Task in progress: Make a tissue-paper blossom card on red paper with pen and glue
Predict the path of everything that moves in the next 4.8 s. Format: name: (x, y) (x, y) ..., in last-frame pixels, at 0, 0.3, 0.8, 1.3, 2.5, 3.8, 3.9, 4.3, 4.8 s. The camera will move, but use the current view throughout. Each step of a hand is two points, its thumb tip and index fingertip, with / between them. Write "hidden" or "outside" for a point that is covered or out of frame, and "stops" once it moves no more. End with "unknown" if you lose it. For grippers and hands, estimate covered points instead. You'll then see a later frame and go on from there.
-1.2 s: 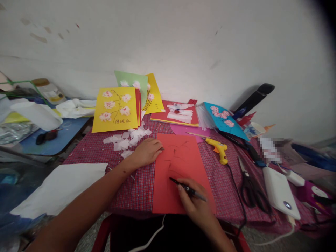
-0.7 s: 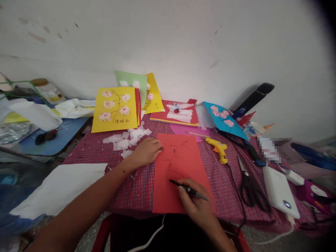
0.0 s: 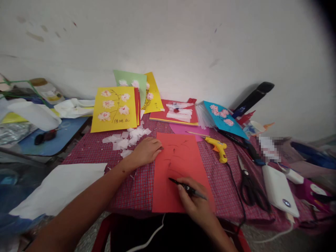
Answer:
black pen: (187, 189) (187, 189) (205, 184) (197, 169) (183, 149) (220, 134) stops
left hand: (161, 150)/(161, 150) (161, 150)/(161, 150) (162, 150)/(164, 150) (168, 159)/(171, 159) (166, 151)/(169, 150) (156, 141)/(158, 141) (156, 140)/(158, 140) (144, 125)/(145, 128) (135, 121)/(138, 128)
right hand: (180, 187)/(176, 183) (180, 188)/(175, 184) (195, 180)/(194, 174) (188, 165)/(184, 163) (192, 147)/(190, 149) (226, 143)/(220, 143) (225, 145)/(221, 146) (216, 146)/(215, 143) (193, 139)/(190, 139)

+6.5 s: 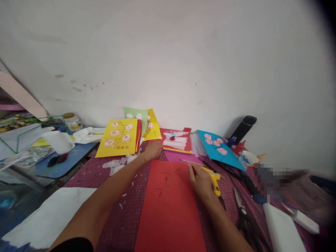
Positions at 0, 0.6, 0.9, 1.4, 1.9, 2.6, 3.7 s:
left hand: (162, 148)/(161, 151) (163, 147)/(163, 147) (163, 146)/(163, 147) (163, 143)/(162, 142) (165, 147)/(165, 147) (165, 145)/(163, 147) (152, 166)/(153, 161)

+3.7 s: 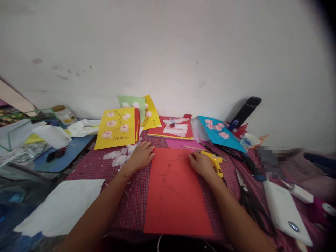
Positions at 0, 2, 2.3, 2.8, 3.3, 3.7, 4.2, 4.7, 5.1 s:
yellow hot glue gun: (215, 161) hidden (216, 158) (231, 166) (200, 158) (185, 153) (187, 157) (182, 161) (182, 160)
left hand: (154, 154)/(155, 150) (165, 225)/(168, 223) (143, 214)/(154, 211) (152, 151)/(157, 152) (151, 155)/(156, 153) (152, 156)/(156, 154) (152, 158)/(157, 153) (152, 156)/(155, 155) (153, 158)/(156, 156)

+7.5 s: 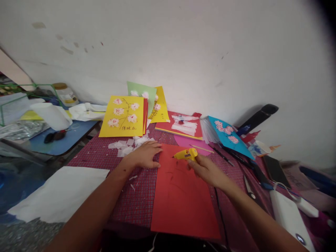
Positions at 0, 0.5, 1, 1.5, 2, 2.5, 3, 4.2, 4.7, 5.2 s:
right hand: (189, 161)/(190, 167) (187, 160)/(185, 162) (186, 160)/(184, 161) (185, 160)/(185, 163) (186, 160)/(185, 163) (186, 161)/(185, 163) (185, 162)/(184, 163) (186, 162)/(186, 165) stops

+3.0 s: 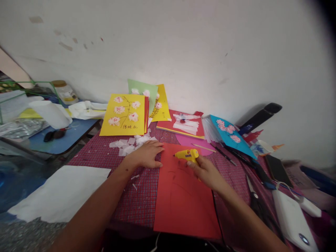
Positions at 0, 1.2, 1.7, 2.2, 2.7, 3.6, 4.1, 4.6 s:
right hand: (188, 161)/(186, 163) (188, 162)/(189, 164) (189, 162)/(189, 164) (189, 162)/(189, 165) (188, 161)/(188, 164) (191, 161)/(191, 165) (193, 161)/(192, 164) (190, 162)/(192, 167)

